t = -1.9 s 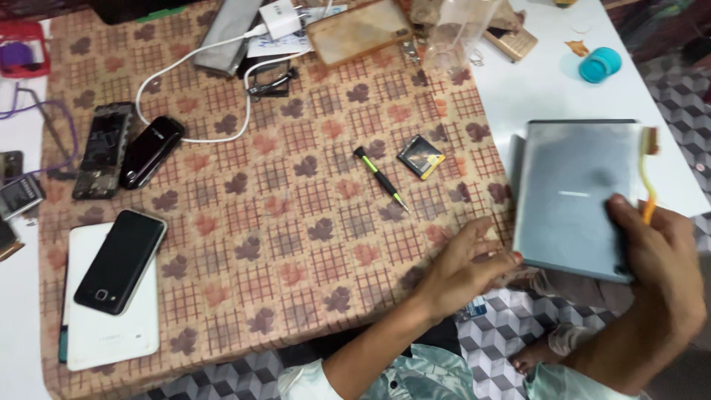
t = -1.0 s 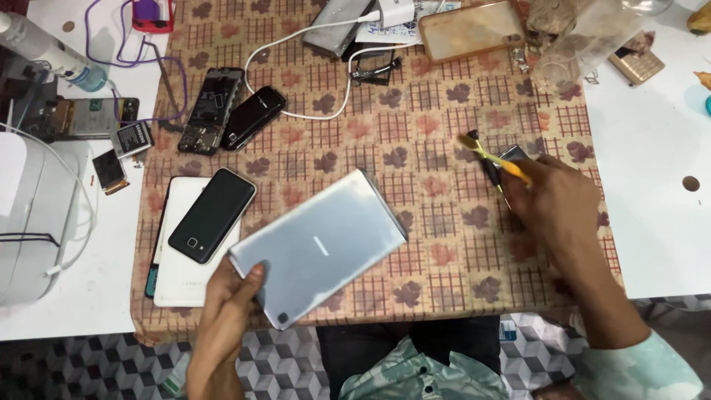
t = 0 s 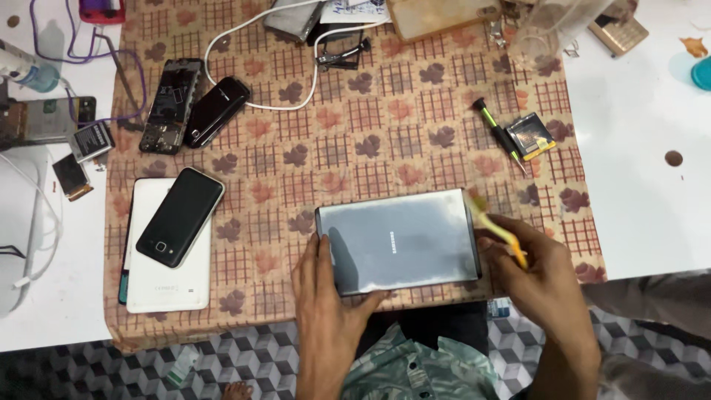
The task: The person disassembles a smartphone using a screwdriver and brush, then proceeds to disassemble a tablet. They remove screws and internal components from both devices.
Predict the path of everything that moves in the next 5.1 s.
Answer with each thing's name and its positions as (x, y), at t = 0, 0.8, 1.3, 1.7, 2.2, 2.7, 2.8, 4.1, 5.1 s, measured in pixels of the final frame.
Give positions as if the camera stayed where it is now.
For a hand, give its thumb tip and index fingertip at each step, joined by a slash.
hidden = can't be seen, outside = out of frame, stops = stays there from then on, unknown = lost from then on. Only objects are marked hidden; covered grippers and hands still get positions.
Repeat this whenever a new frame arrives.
silver tablet back cover: (398, 241) (406, 250) (398, 213) (379, 133) (391, 145) stops
yellow-orange toothbrush: (509, 239) (534, 259) (512, 254) (494, 249) (534, 205) (592, 147) (610, 143) stops
green and black screwdriver: (501, 136) (501, 136) (501, 136) (501, 136) (501, 136) (501, 136) (501, 136) (517, 214) (503, 245)
left hand: (386, 294)/(323, 239) (355, 283)/(351, 256) (299, 207)/(304, 196) (321, 113)/(306, 91) (421, 284)/(386, 206) (429, 305)/(387, 223) (429, 303)/(389, 222) (417, 295)/(382, 233) (406, 296)/(371, 236)
right hand: (487, 247)/(485, 223) (491, 289)/(497, 237) (471, 280)/(489, 236) (467, 278)/(478, 235) (545, 216)/(521, 188) (595, 159)/(602, 135) (537, 166)/(542, 142) (501, 223)/(568, 181) (487, 259)/(534, 222)

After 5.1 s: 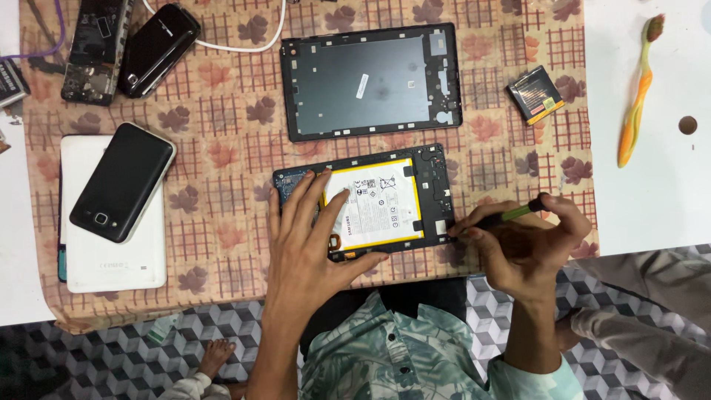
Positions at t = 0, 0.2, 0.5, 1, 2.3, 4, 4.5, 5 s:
tablet body with yellow-edged battery: (364, 202) (362, 203) (364, 202) (367, 201) (365, 229) (365, 229) (365, 229) (365, 211)
green and black screwdriver: (497, 218) (495, 218) (496, 221) (493, 232) (502, 222) (499, 224) (499, 226) (502, 229)
left hand: (381, 260)/(344, 194) (380, 260)/(344, 194) (381, 261)/(346, 196) (383, 259)/(347, 195) (380, 334)/(376, 326) outside outside (421, 263)/(406, 242)
right hand: (474, 226)/(536, 193) (473, 227)/(535, 194) (474, 229)/(533, 196) (469, 237)/(529, 225) (475, 236)/(530, 197) (472, 234)/(540, 195) (468, 238)/(538, 200) (467, 242)/(540, 204)

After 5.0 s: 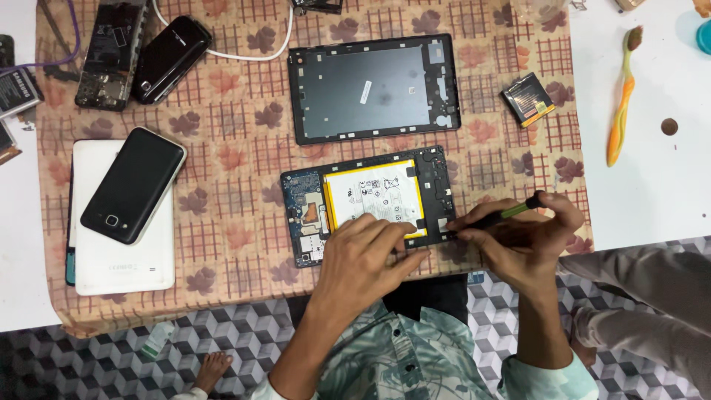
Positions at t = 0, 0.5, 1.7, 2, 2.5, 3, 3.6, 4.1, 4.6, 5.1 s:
green and black screwdriver: (497, 216) (489, 220) (491, 214) (494, 218) (485, 232) (475, 225) (484, 225) (493, 226) (546, 202) (544, 201)
left hand: (422, 255)/(408, 235) (418, 254)/(408, 232) (441, 250)/(441, 197) (442, 252)/(441, 197) (442, 253)/(439, 197) (442, 250)/(439, 194) (445, 248)/(441, 194) (446, 249)/(441, 194) (447, 250)/(474, 206) (372, 127)/(399, 91)
right hand: (465, 234)/(530, 192) (469, 233)/(521, 200) (467, 237)/(527, 190) (470, 238)/(527, 198) (465, 244)/(507, 213) (468, 252)/(494, 229) (463, 257)/(509, 219) (481, 238)/(525, 205) (517, 215)/(609, 178) (516, 212)/(610, 174)

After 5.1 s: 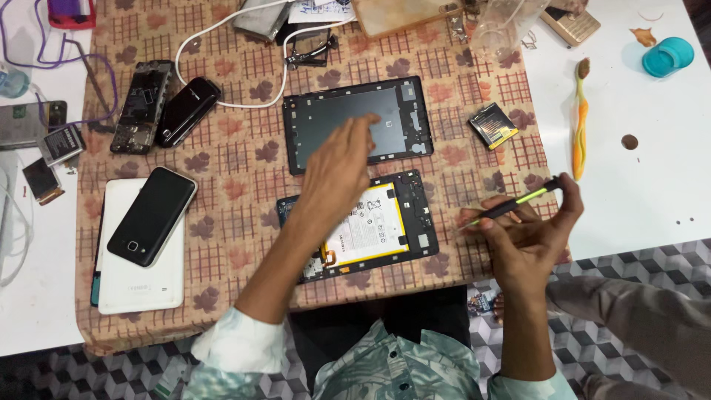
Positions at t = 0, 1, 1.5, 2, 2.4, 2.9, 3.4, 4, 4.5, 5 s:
green and black screwdriver: (509, 206) (454, 220) (420, 230) (424, 222) (426, 219) (427, 218) (417, 224) (424, 224) (427, 217) (429, 219)
left hand: (351, 150)/(372, 119) (387, 262)/(380, 227) stops
right hand: (485, 217)/(563, 177) (440, 237)/(484, 197) (412, 256)/(431, 217) (419, 242)/(439, 194) (415, 240)/(434, 189) (420, 238)/(439, 190) (414, 245)/(422, 203) (426, 241)/(431, 207) (423, 239)/(442, 188) (417, 245)/(443, 191)

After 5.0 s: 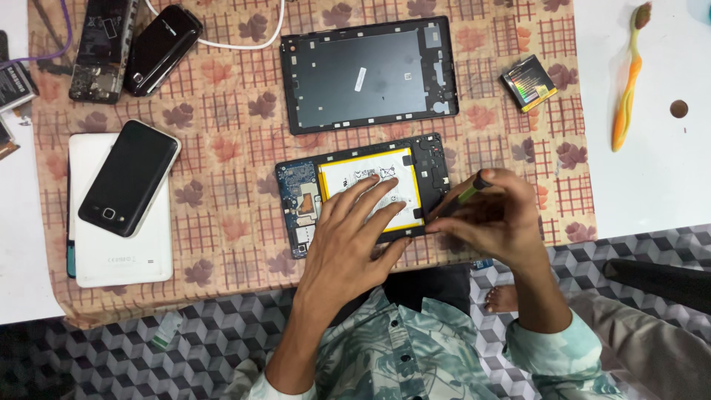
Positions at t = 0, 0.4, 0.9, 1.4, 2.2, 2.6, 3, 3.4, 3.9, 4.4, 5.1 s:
green and black screwdriver: (457, 201) (460, 205) (458, 198) (452, 197) (457, 197) (456, 199) (460, 195) (464, 192) (473, 191) (464, 196) (453, 214)
left hand: (403, 244)/(399, 204) (405, 244)/(401, 204) (404, 244)/(400, 204) (405, 245)/(398, 203) (404, 244)/(399, 203) (405, 243)/(403, 206) (423, 263)/(421, 217) (425, 262)/(421, 214) (425, 266)/(419, 219) stops
right hand: (437, 226)/(481, 172) (450, 224)/(482, 176) (444, 220)/(479, 168) (436, 224)/(474, 165) (447, 215)/(481, 166) (438, 223)/(478, 167) (446, 217)/(489, 161) (450, 212)/(492, 155) (456, 207)/(510, 153) (450, 212)/(497, 162) (441, 229)/(482, 190)

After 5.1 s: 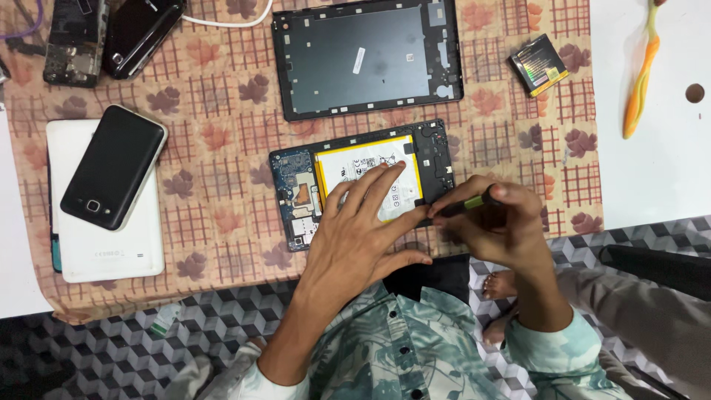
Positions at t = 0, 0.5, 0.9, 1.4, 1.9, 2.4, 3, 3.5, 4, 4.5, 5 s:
green and black screwdriver: (459, 207) (462, 203) (466, 199) (468, 191) (466, 193) (465, 193) (462, 199) (463, 191) (468, 192) (492, 186) (538, 164)
left hand: (429, 264)/(422, 212) (430, 263)/(427, 209) (432, 262)/(426, 212) (429, 230)/(424, 214) (429, 230)/(425, 213) (429, 229)/(424, 211) (429, 230)/(426, 210) (428, 233)/(424, 213) (430, 230)/(426, 211) (429, 227)/(427, 216) (420, 221)/(421, 205)
right hand: (445, 221)/(492, 183) (451, 215)/(491, 176) (443, 212)/(498, 171) (443, 209)/(501, 159) (441, 212)/(497, 160) (444, 213)/(494, 164) (445, 224)/(486, 176) (439, 225)/(493, 166) (444, 210)/(499, 162) (462, 206)/(532, 156) (503, 178)/(601, 137)

